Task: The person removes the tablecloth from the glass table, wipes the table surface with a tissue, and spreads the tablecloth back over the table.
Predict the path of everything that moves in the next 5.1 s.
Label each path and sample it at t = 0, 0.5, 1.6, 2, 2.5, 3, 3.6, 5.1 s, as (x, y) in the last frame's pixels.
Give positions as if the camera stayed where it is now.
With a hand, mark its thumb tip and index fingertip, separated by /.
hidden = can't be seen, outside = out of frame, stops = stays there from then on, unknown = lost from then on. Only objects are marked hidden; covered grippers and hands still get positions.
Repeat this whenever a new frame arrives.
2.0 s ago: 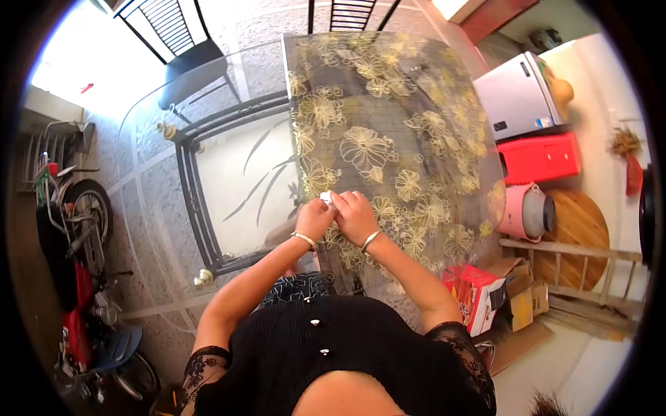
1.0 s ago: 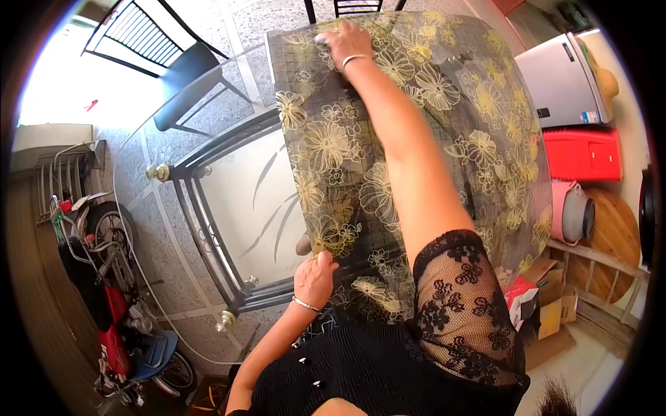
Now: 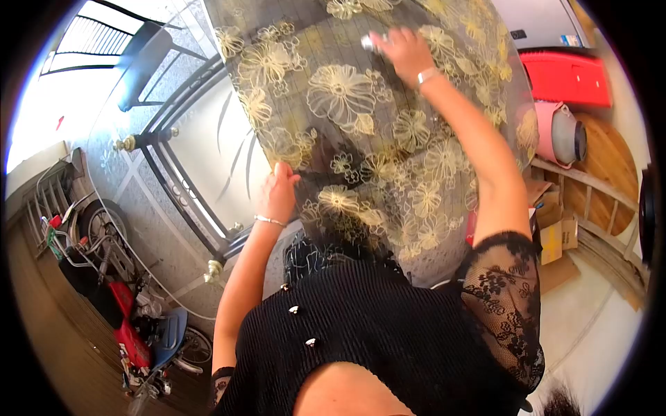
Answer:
translucent tablecloth with yellow flowers: (369, 109) (394, 145) (394, 209) (394, 209) (394, 209) (394, 209) (394, 209) (200, 243)
crumpled white tissue: (368, 43) (441, 175) (290, 154) (343, 269) (265, 215) (366, 287) (501, 182) (185, 345)
left hand: (296, 176)/(286, 173) (297, 177)/(289, 175) (268, 296)/(266, 293) (275, 295)/(273, 291) (265, 305)/(264, 301) (266, 308)/(266, 304) (298, 296)/(296, 294) (155, 300)/(170, 297)
right hand: (393, 43)/(374, 34) (454, 188)/(445, 173) (305, 165)/(291, 157) (359, 274)/(349, 270) (274, 221)/(261, 219) (376, 296)/(374, 289) (509, 180)/(501, 181) (185, 346)/(190, 342)

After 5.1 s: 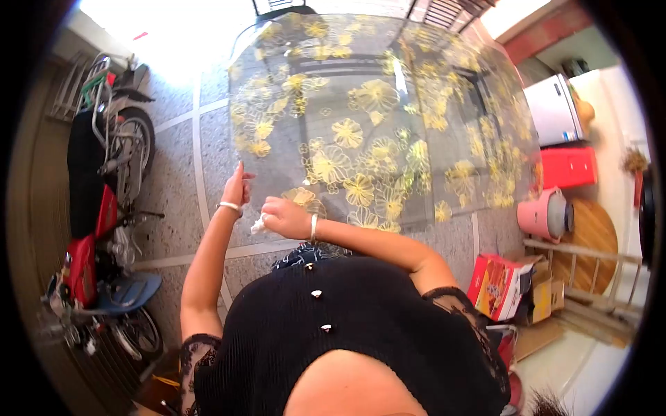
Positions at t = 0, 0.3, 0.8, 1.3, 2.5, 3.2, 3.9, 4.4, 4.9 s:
translucent tablecloth with yellow flowers: (375, 125) (362, 117) (330, 123) (325, 112) (305, 126) (339, 109) (363, 115) (388, 120) (388, 120)
crumpled white tissue: (259, 224) (255, 217) (228, 217) (242, 214) (241, 257) (237, 249) (243, 242) (280, 285) (321, 228)
left hand: (239, 165)/(253, 179) (248, 140)/(249, 153) (229, 121)/(227, 126) (228, 105)/(225, 111) (239, 48)/(238, 52) (235, 41)/(230, 45) (241, 56)/(239, 60) (264, 135)/(264, 131) (279, 202)/(284, 185)
right hand: (266, 221)/(271, 222) (262, 210)/(267, 214) (231, 213)/(235, 217) (248, 209)/(248, 214) (247, 264)/(247, 259) (248, 247)/(243, 245) (254, 240)/(250, 238) (283, 285)/(283, 284) (314, 232)/(324, 226)

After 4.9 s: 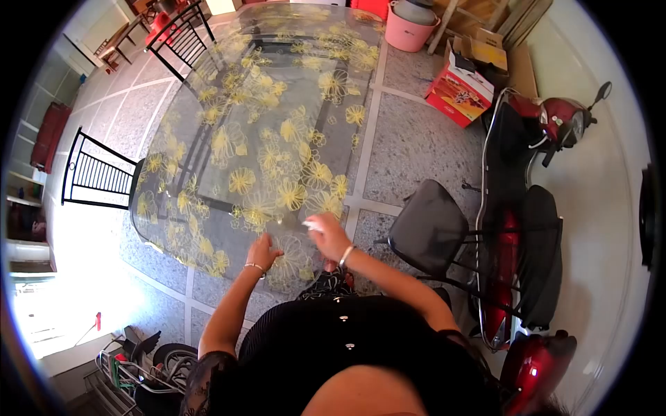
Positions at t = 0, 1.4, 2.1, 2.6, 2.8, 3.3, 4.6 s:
translucent tablecloth with yellow flowers: (260, 140) (260, 140) (320, 19) (316, 18) (328, 17) (333, 16) (335, 16)
crumpled white tissue: (311, 225) (389, 52) (361, 8) (340, 8) (341, 7) (334, 3) (321, 7)
left hand: (282, 254)/(269, 243) (360, 88)/(357, 90) (370, 21)/(368, 23) (369, 9)/(369, 10) (374, 4)/(373, 5) (368, 5)/(367, 6) (361, 10)/(363, 11)
right hand: (313, 232)/(311, 221) (388, 52)/(390, 50) (360, 7)/(360, 9) (341, 10)/(344, 11) (341, 7)/(344, 8) (333, 2)/(329, 4) (322, 6)/(322, 6)

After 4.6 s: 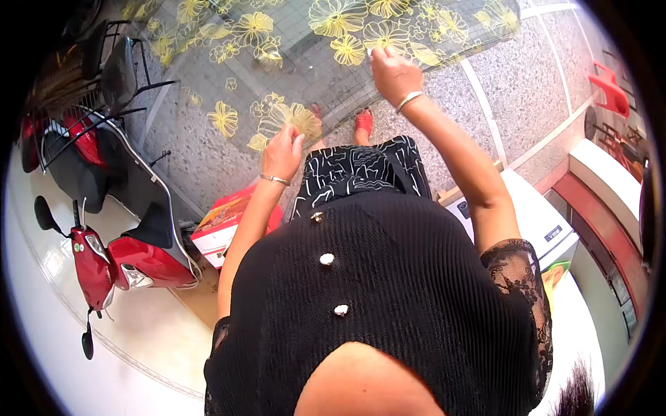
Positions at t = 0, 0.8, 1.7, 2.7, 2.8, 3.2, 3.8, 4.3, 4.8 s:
translucent tablecloth with yellow flowers: (297, 47) (293, 46) (299, 43) (318, 19) (328, 14) outside outside outside outside
crumpled white tissue: (371, 53) (361, 43) (330, 97) (477, 64) (482, 63) (490, 55) (564, 11) (535, 48) hidden
left hand: (302, 137)/(294, 136) (301, 139)/(294, 137) (300, 138)/(294, 136) (277, 148)/(280, 159) (275, 149)/(279, 161) (267, 146)/(273, 159) (162, 173)/(175, 196) (239, 174)/(249, 190) (110, 224)/(131, 244)
right hand: (378, 64)/(375, 60) (368, 54)/(367, 50) (344, 109)/(339, 103) (488, 65)/(485, 69) (496, 56)/(490, 62) (493, 37)/(490, 44) unknown

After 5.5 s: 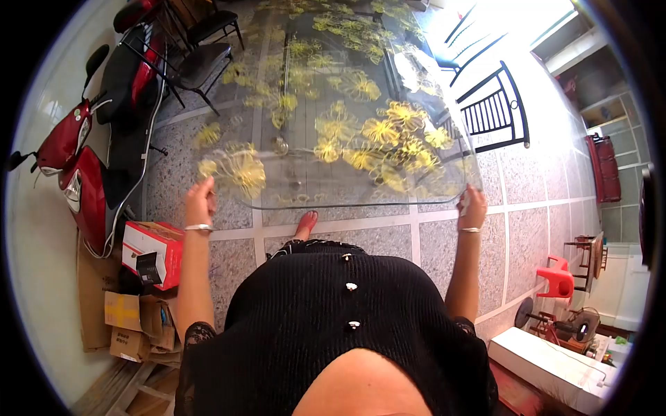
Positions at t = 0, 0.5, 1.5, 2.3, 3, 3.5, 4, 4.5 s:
translucent tablecloth with yellow flowers: (333, 109) (332, 128) (337, 146) (330, 154) (331, 141) (338, 112) stops
crumpled white tissue: (463, 202) (424, 221) hidden hidden hidden hidden hidden hidden
left hand: (210, 177)/(208, 192) (240, 198)/(235, 210) (233, 202)/(233, 207) (236, 204)/(233, 207) (231, 207)/(228, 211) (323, 151)/(323, 135) (237, 136)/(230, 125) (238, 148)/(236, 144)
right hand: (468, 187)/(469, 187) (427, 204)/(427, 210) (455, 203)/(455, 204) (451, 204)/(450, 206) (454, 211)/(454, 214) (355, 166)/(353, 151) (388, 180)/(394, 164) (401, 217)/(413, 207)

